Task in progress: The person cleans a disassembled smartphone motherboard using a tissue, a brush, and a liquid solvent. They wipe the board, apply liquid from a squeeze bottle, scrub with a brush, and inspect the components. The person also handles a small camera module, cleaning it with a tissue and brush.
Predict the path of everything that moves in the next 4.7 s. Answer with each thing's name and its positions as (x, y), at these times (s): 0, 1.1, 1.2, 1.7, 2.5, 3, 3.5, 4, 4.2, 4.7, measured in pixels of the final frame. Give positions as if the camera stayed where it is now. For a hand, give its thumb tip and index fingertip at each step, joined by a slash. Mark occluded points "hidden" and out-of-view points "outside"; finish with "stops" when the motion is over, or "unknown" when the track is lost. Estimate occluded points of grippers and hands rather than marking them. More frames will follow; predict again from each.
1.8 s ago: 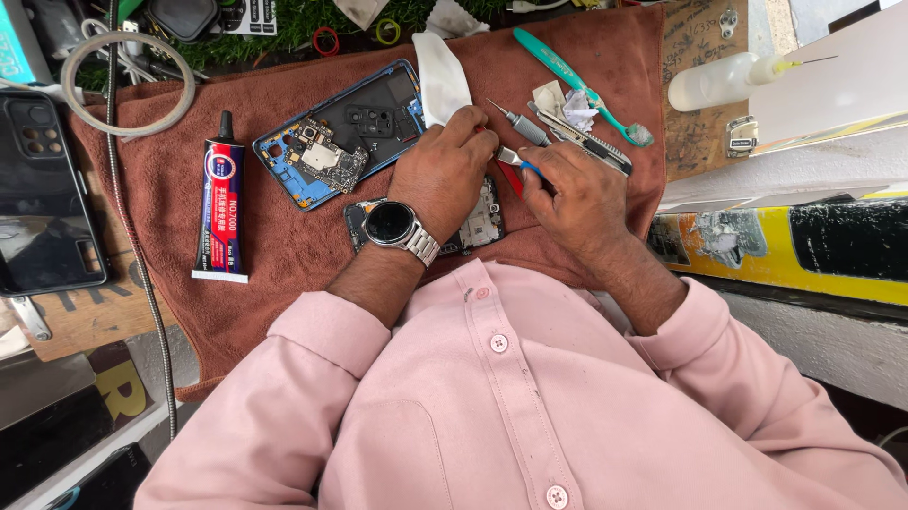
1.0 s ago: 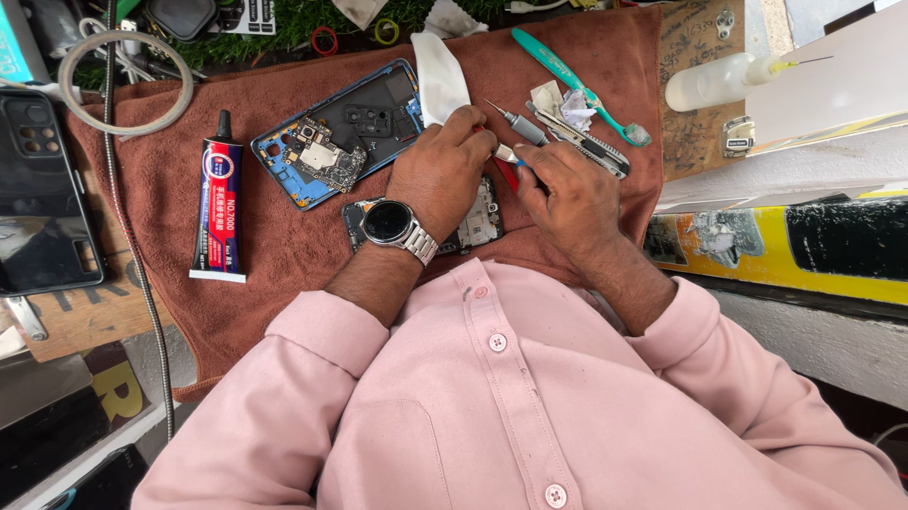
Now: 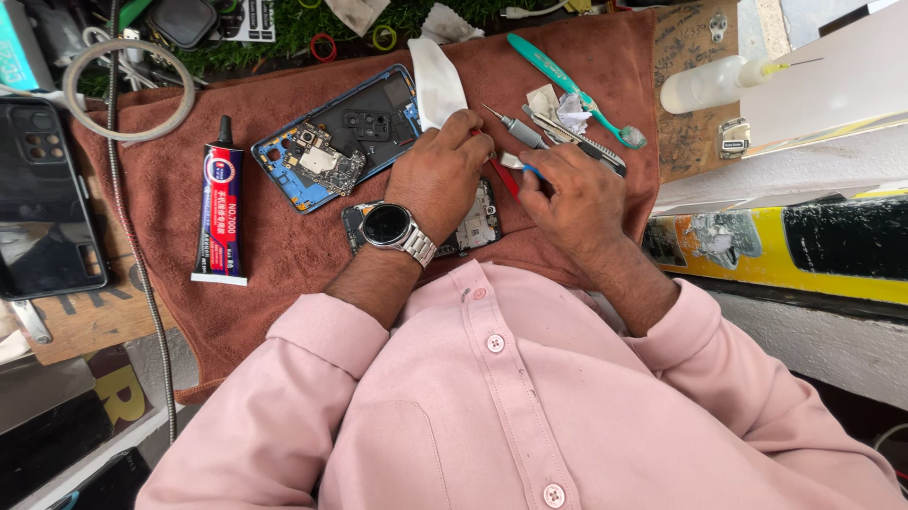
small blue-handled brush: (528, 170) (531, 167) (543, 160) (560, 116) (579, 102) stops
left hand: (479, 157)/(484, 147) (479, 156)/(484, 146) (480, 156)/(484, 146) (486, 161)/(488, 146) (488, 134)/(483, 121) (329, 13)/outside (334, 9)/outside (342, 4)/outside (346, 13)/outside outside
right hand: (527, 174)/(524, 154) (528, 173)/(528, 153) (539, 164)/(540, 144) (554, 124)/(558, 96) (531, 141)/(528, 150) stops

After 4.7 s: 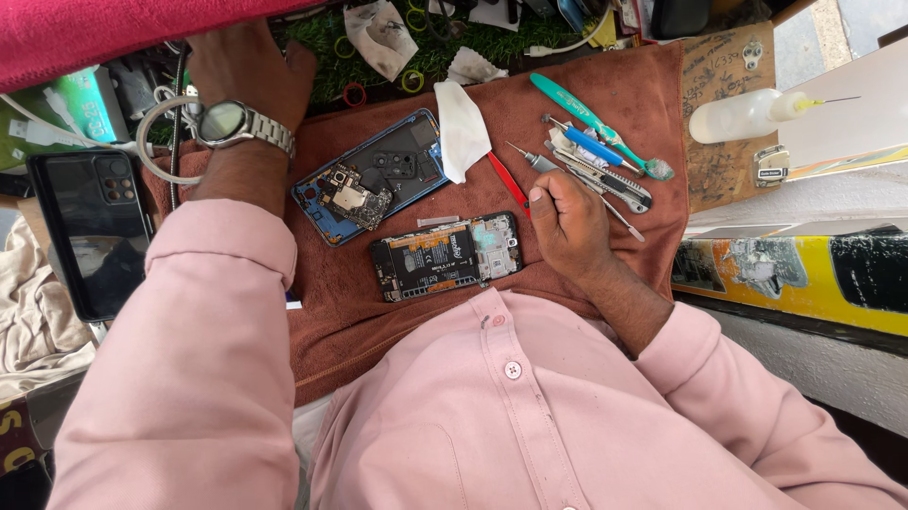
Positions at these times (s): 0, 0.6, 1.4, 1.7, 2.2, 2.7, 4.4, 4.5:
left hand: (295, 49)/(257, 27) (283, 43)/(258, 19) (266, 44)/(251, 34) (276, 45)/(251, 34) (266, 40)/(251, 33) outside/(260, 3) unknown

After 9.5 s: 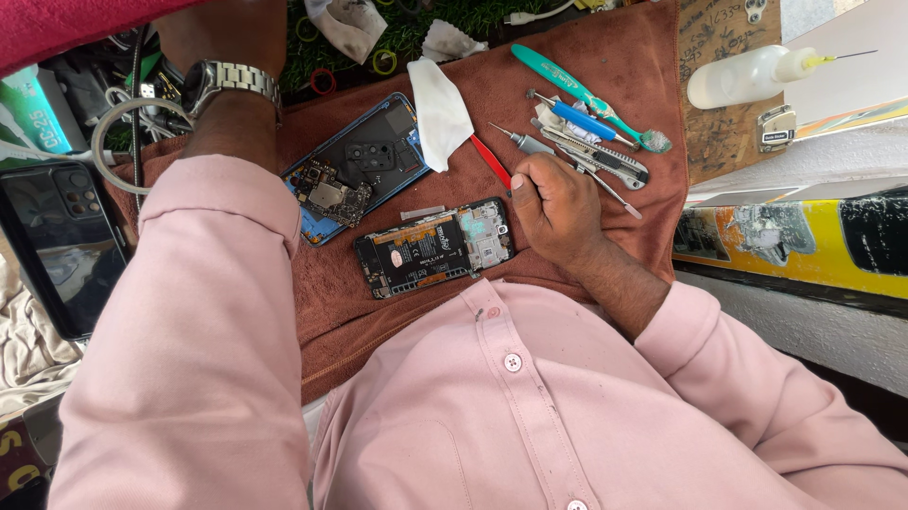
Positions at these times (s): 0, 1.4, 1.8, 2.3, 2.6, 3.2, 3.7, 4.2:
small black camera module: hidden hidden hidden hidden (494, 199) (497, 183) (499, 170) hidden
left hand: outside/(229, 2) outside/(199, 2) (196, 5)/(198, 7) (420, 199)/(417, 182) (487, 253)/(479, 197) (303, 187)/(273, 163) (295, 217)/(293, 191) (315, 242)/(298, 176)
right hand: (515, 174)/(521, 184) (517, 174)/(521, 184) (519, 173)/(523, 183) (509, 177)/(513, 181) (510, 185)/(502, 198) (505, 169)/(515, 169) (502, 181)/(506, 164) (538, 162)/(544, 144)

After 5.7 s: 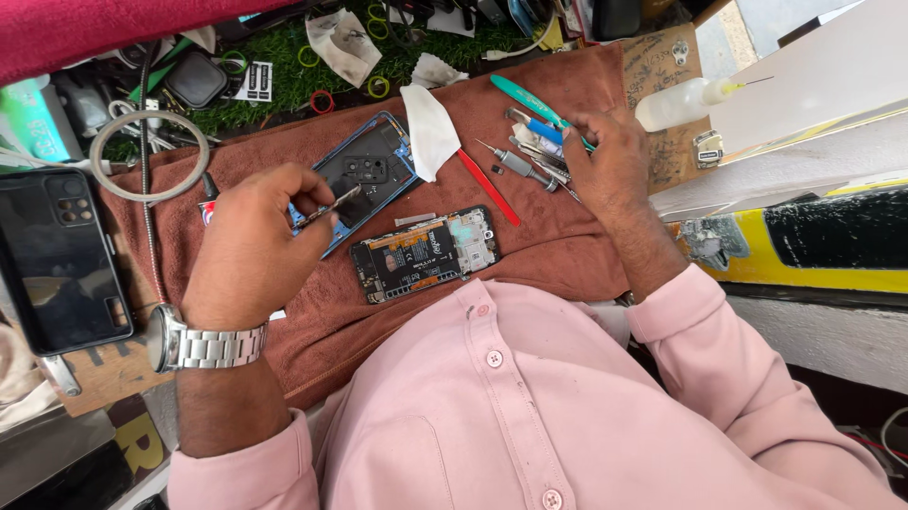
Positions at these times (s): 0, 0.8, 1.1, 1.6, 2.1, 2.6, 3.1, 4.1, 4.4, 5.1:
teal toothbrush: (556, 118) (564, 102) (559, 109) (621, 122) (564, 182) (521, 225) (510, 227) (503, 231) (503, 235) (493, 237)
smartphone motherboard: (328, 208) (386, 162) (431, 189) (451, 221) (434, 173) (464, 195) (452, 203) (423, 202) (428, 204) (441, 209)
left hand: (328, 220)/(321, 201) (385, 208)/(320, 99) (426, 226)/(423, 162) (467, 260)/(454, 256) (417, 246)/(432, 150) (451, 210)/(449, 168) (442, 208)/(437, 185) (440, 214)/(390, 216) stops
right hand: (567, 134)/(572, 124) (572, 127)/(585, 109) (573, 119)/(579, 117) (620, 113)/(634, 97) (553, 204)/(580, 162) (550, 220)/(533, 204) (532, 223)/(524, 211) (536, 234)/(533, 214) stops

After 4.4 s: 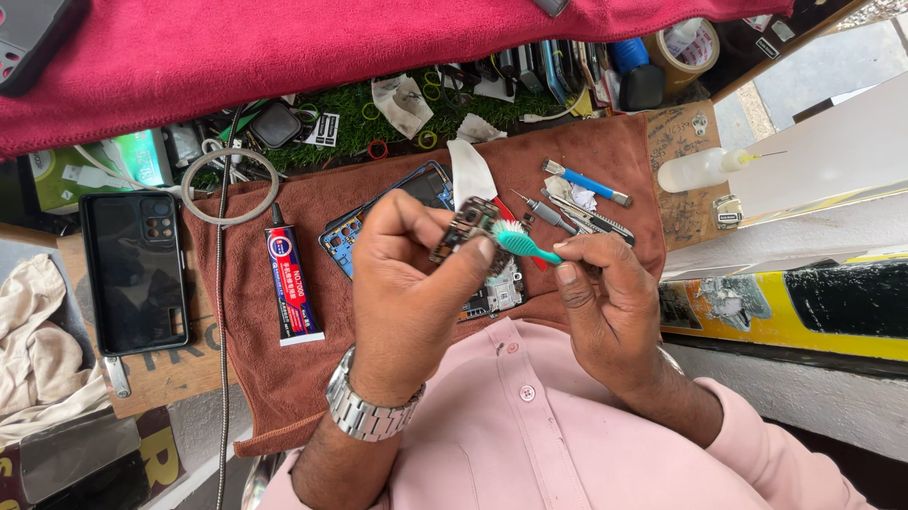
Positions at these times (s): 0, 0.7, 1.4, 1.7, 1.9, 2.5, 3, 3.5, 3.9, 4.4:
teal toothbrush: (549, 256) (547, 253) (594, 171) (600, 154) (580, 158) (598, 173) stops
smartphone motherboard: (470, 234) (481, 239) (562, 446) (500, 364) (461, 314) (434, 233) (446, 236) (465, 242) (468, 247) (499, 262)
small black camera module: hidden hidden hidden hidden hidden (534, 216) (533, 237) hidden hidden hidden
left hand: (488, 245)/(444, 240) (488, 244)/(443, 240) (521, 411)/(466, 361) unknown
right hand: (565, 269)/(560, 253) (563, 265)/(562, 247) (600, 195)/(602, 176) (607, 168)/(605, 151) (593, 174)/(588, 167) (531, 227)/(529, 209) (534, 248)/(535, 232) (654, 476)/(653, 471) (702, 457)/(695, 438) (588, 347)/(592, 317)

